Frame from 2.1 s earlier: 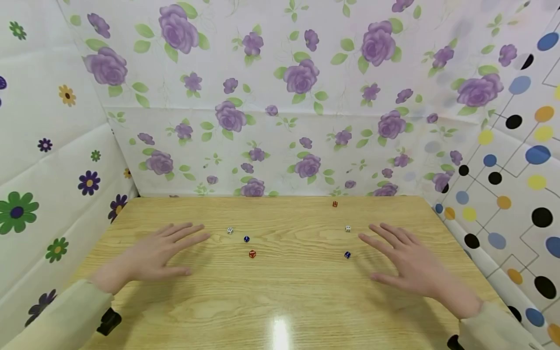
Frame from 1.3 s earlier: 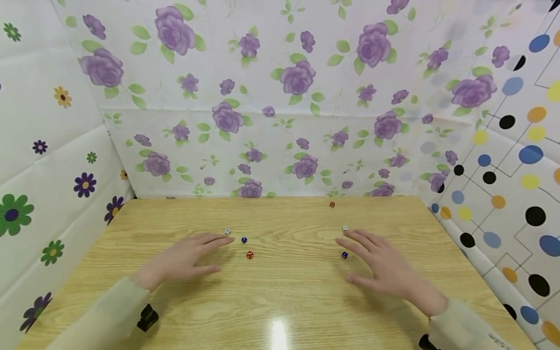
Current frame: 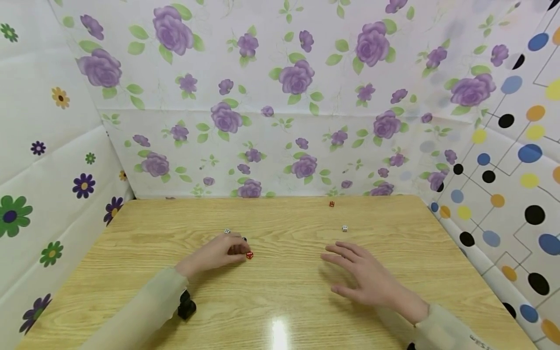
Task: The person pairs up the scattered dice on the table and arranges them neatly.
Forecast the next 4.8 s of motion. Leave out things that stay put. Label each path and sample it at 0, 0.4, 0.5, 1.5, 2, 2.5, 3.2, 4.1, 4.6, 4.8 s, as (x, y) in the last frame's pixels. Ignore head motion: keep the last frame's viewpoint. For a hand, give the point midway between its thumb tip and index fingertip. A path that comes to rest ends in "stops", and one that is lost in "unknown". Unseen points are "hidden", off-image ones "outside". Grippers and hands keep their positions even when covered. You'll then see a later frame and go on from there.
red die: (249, 255) (249, 255) (250, 256) (263, 270) (267, 277) (275, 284) (280, 289) stops
left hand: (247, 254) (248, 254) (248, 254) (260, 268) (265, 274) (271, 282) (277, 289) stops
right hand: (322, 268) (322, 270) (322, 270) (312, 273) (304, 276) (292, 279) (285, 286) (281, 292) stops

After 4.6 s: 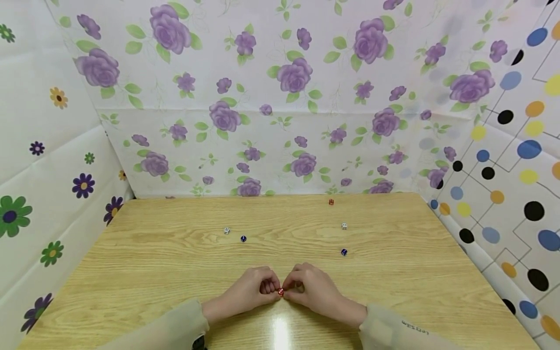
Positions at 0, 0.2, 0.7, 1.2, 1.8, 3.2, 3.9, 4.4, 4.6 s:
red die: (331, 202) (331, 202) (331, 202) (331, 202) (331, 202) (331, 202) (330, 203) (328, 209) (326, 213)
right hand: (280, 290) (280, 289) (280, 290) (287, 280) (308, 226) (326, 200) (326, 205) (324, 210) (321, 213)

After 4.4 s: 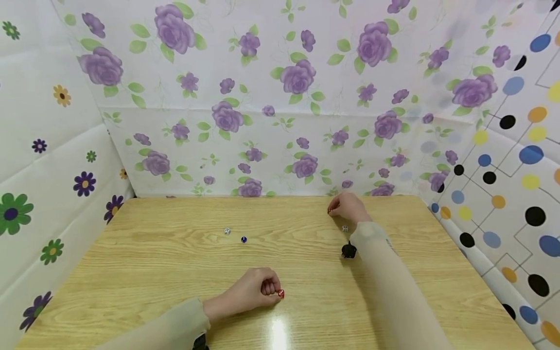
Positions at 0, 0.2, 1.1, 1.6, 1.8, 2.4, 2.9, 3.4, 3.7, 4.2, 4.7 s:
red die: (330, 211) (328, 215) (307, 246) (305, 259) (305, 258) (305, 261) (301, 276) (291, 292) stops
right hand: (324, 212) (322, 215) (303, 246) (300, 258) (299, 257) (301, 260) (297, 274) (288, 290) (286, 292) stops

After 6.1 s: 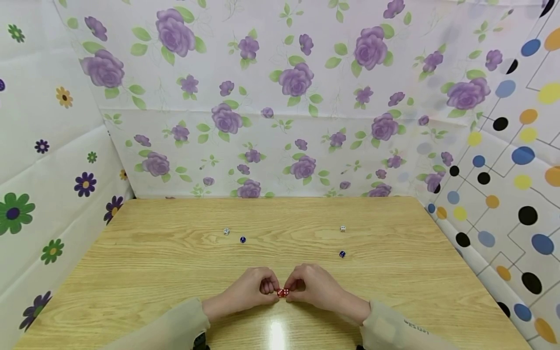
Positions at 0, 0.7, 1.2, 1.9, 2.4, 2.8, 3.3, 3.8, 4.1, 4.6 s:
blue die: (243, 239) (243, 239) (243, 239) (243, 239) (243, 239) (243, 239) (243, 239) (244, 243) (246, 244) (254, 256)
left hand: (276, 291) (276, 292) (272, 287) (240, 237) (240, 236) (240, 237) (240, 238) (242, 241) (243, 244) (252, 254)

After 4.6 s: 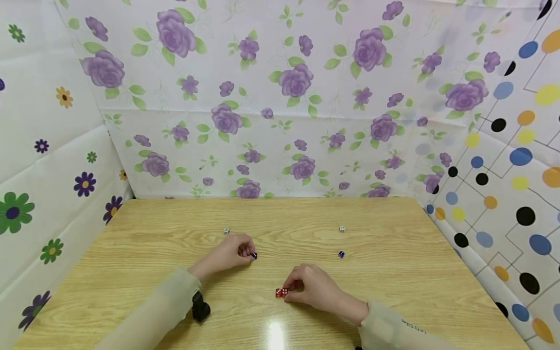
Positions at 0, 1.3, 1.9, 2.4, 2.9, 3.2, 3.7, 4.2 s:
blue die: (254, 256) (271, 272) (277, 277) stops
left hand: (251, 254) (267, 270) (271, 274) stops
right hand: (281, 291) (281, 291) (281, 291) (281, 291) (284, 290) (289, 286) (320, 252) (335, 249)

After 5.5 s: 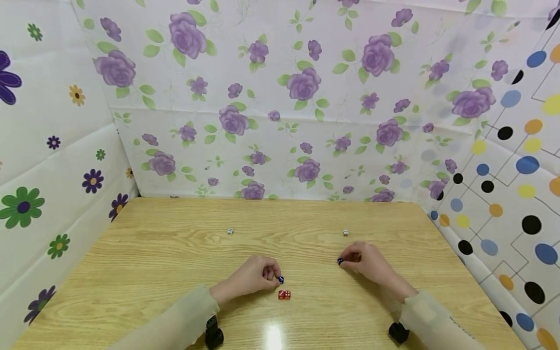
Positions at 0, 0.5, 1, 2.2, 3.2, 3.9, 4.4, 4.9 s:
blue die: (340, 261) (326, 269) (314, 271) (292, 279) (287, 279) stops
right hand: (335, 260) (321, 268) (310, 271) (288, 277) (283, 279) stops

